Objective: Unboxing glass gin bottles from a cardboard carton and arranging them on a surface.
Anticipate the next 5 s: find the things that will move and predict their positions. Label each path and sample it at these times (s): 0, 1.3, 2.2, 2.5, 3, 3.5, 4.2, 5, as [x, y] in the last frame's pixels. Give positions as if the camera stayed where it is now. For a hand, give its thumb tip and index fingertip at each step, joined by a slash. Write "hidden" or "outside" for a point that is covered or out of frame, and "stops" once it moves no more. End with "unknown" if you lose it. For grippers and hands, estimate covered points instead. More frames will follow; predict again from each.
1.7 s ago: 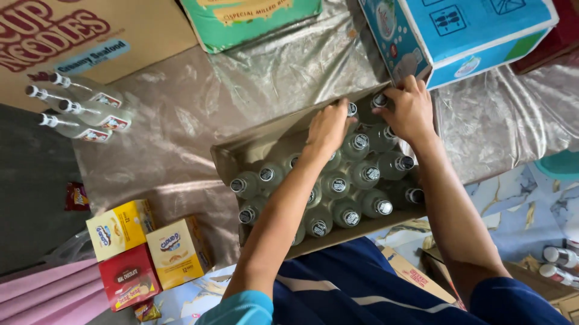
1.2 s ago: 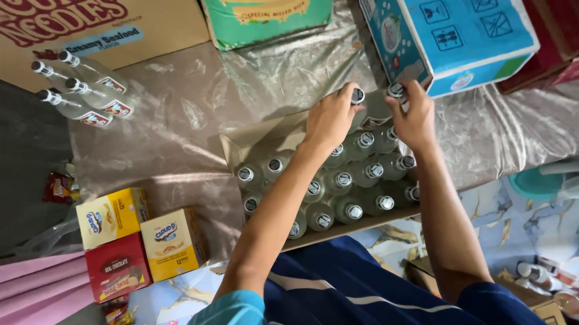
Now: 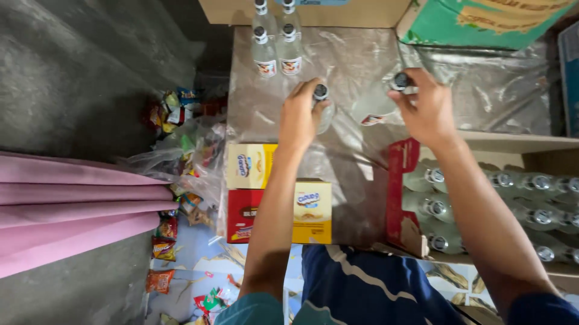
clear glass gin bottle: [321, 108] [261, 77] [270, 75] stops
clear glass gin bottle: [385, 102] [288, 77] [297, 73] stops
clear glass gin bottle: hidden hidden hidden [441, 176] [429, 175] [435, 172] [412, 137] [276, 110]
clear glass gin bottle: [460, 178] [460, 178] [460, 178] [458, 175] [448, 177] [453, 175] [446, 131] [301, 106]
left hand: [327, 102]/[319, 78] [265, 76]/[259, 60] [396, 122]/[398, 112] [470, 173]/[475, 150] [450, 184]/[451, 163] [452, 177]/[457, 160] [437, 137]/[432, 111] [279, 104]/[272, 88]
right hand: [392, 91]/[402, 75] [285, 74]/[292, 64] [389, 154]/[391, 138] [476, 180]/[480, 158] [470, 189]/[480, 166] [477, 183]/[484, 167] [464, 129]/[479, 105] [299, 102]/[301, 85]

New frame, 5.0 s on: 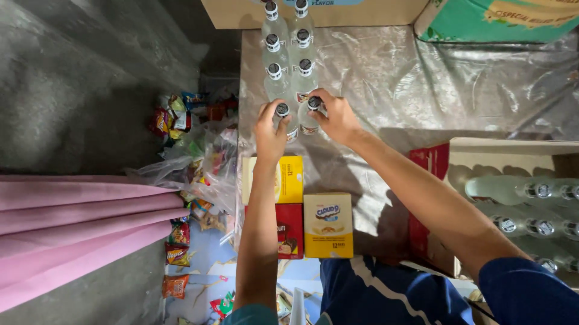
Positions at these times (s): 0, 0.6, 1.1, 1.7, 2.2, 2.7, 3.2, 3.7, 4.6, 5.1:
clear glass gin bottle: [471, 226] [471, 226] [471, 226] [471, 226] [467, 227] [473, 224] [481, 224] [505, 204] [355, 57] [339, 36]
clear glass gin bottle: [498, 226] [498, 226] [498, 226] [498, 226] [514, 233] [514, 229] [531, 229] outside [387, 56] [372, 37]
left hand: [289, 117]/[282, 101] [286, 117]/[281, 100] [291, 118]/[269, 89] [477, 230]/[477, 216] [475, 238]/[479, 214] [491, 236]/[481, 214] [498, 233]/[486, 210] [525, 208]/[516, 178] [365, 52]/[356, 36] [346, 31]/[342, 15]
right hand: [310, 114]/[312, 96] [308, 115]/[309, 96] [314, 125]/[322, 89] [478, 189]/[478, 171] [510, 246]/[517, 216] [505, 236]/[517, 219] [518, 230]/[527, 213] [563, 201]/outside [385, 52]/[392, 35] [370, 34]/[378, 17]

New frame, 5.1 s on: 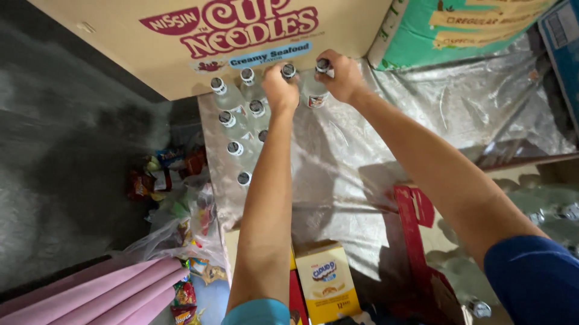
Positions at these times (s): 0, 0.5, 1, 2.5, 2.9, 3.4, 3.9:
clear glass gin bottle: [469, 291] [469, 291] [469, 291] [469, 291] [500, 303] [484, 291] [479, 292]
clear glass gin bottle: [506, 289] [506, 289] [506, 289] [506, 289] [524, 295] [502, 280] [508, 281]
left hand: [294, 77]/[286, 64] [285, 79]/[281, 68] [279, 80]/[274, 66] [494, 280]/[486, 259] [539, 324]/[518, 291] [499, 305]/[496, 279] [497, 311]/[488, 288]
right hand: [317, 78]/[320, 62] [311, 73]/[313, 56] [305, 74]/[309, 57] [530, 267]/[533, 243] [537, 317]/[537, 289] [532, 308]/[525, 284] [536, 300]/[534, 279]

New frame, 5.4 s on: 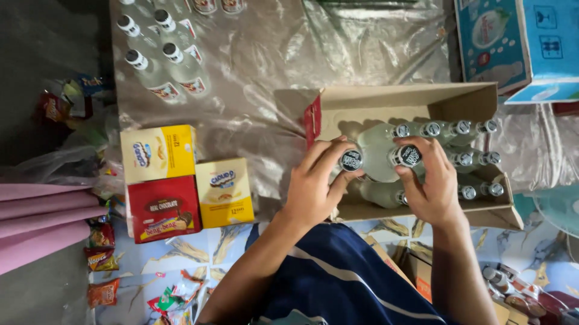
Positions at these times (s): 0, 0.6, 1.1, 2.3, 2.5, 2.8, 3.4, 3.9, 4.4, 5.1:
clear glass gin bottle: [346, 162] [256, 81] [210, 42] [206, 30] [209, 30] [210, 30] [214, 33] hidden hidden hidden
clear glass gin bottle: [385, 153] [297, 78] [245, 50] [241, 33] [239, 32] [242, 28] [240, 26] hidden hidden hidden
left hand: [359, 171]/[352, 146] [268, 85]/[254, 58] [222, 40]/[205, 19] [223, 52]/[208, 50] [216, 48]/[207, 51] [216, 47]/[206, 51] [250, 70]/[241, 67] [322, 125]/[317, 107] [419, 170]/[419, 153] [421, 170]/[422, 155]
right hand: [397, 164]/[402, 142] [305, 79]/[300, 55] [251, 51]/[248, 29] [239, 56]/[257, 41] [236, 57]/[251, 39] [235, 54]/[257, 39] [251, 75]/[252, 68] [323, 131]/[317, 122] [417, 168]/[416, 159] [450, 166]/[459, 151]

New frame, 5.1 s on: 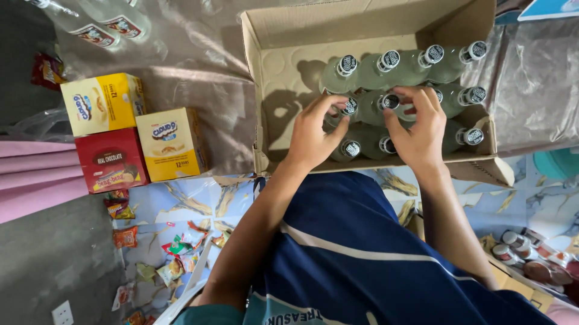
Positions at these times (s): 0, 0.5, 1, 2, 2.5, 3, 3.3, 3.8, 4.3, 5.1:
clear glass gin bottle: [339, 75] [343, 71] [304, 71] [271, 151] [270, 152] hidden hidden hidden [273, 157] [273, 157]
clear glass gin bottle: [376, 70] [375, 69] [337, 57] [304, 145] [301, 152] [304, 152] [307, 152] stops
clear glass gin bottle: [415, 66] [415, 66] [415, 66] [415, 66] [415, 66] [423, 71] [423, 70] [374, 54] [277, 53] [265, 51]
clear glass gin bottle: [453, 62] [453, 62] [453, 62] [453, 62] [453, 62] [454, 69] [455, 68] [402, 60] [306, 55] [300, 48]
left hand: [346, 118]/[344, 98] [356, 78]/[356, 46] [294, 72]/[303, 49] [270, 160]/[268, 141] [290, 158]/[277, 133] [434, 78]/[448, 37] [427, 69]/[432, 51] [381, 55]/[380, 33] [277, 55]/[272, 39] [278, 120]/[272, 82]
right hand: [389, 111]/[397, 89] [378, 79]/[384, 44] [344, 60]/[343, 39] [306, 160]/[299, 145] [300, 172]/[294, 151] [460, 69]/[488, 25] [464, 60]/[484, 33] [413, 50]/[426, 29] [306, 46]/[309, 27] [306, 96]/[312, 56]

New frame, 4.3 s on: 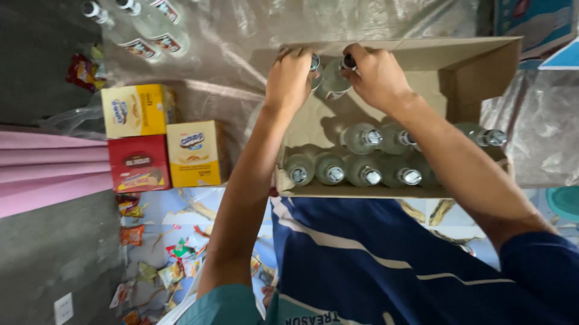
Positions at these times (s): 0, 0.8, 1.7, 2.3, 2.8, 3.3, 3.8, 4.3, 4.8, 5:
clear glass gin bottle: [299, 170] [299, 170] [302, 139] [303, 101] [298, 101] [301, 97] [302, 103] stops
clear glass gin bottle: [330, 169] [330, 169] [329, 135] [330, 100] [331, 101] [332, 102] stops
clear glass gin bottle: [362, 138] [362, 138] [362, 138] [362, 138] [362, 138] [362, 138] [366, 135] [365, 139] [371, 103] [375, 86]
clear glass gin bottle: [396, 138] hidden hidden hidden hidden hidden [400, 136] [395, 140] [402, 106] [402, 88]
left hand: [315, 76]/[313, 61] [309, 136]/[310, 101] [306, 144]/[305, 126] [308, 106]/[308, 86] [306, 102]/[302, 85] [317, 98]/[313, 81] [387, 144]/[389, 127] [375, 154]/[381, 128] [386, 110]/[383, 81] [391, 90]/[390, 54]
right hand: [343, 71]/[348, 54] [341, 118]/[352, 82] [338, 141]/[335, 119] [340, 105]/[334, 84] [332, 107]/[335, 84] [336, 108]/[343, 82] [395, 149]/[396, 125] [400, 153]/[401, 121] [405, 112]/[416, 89] [404, 95]/[420, 68]

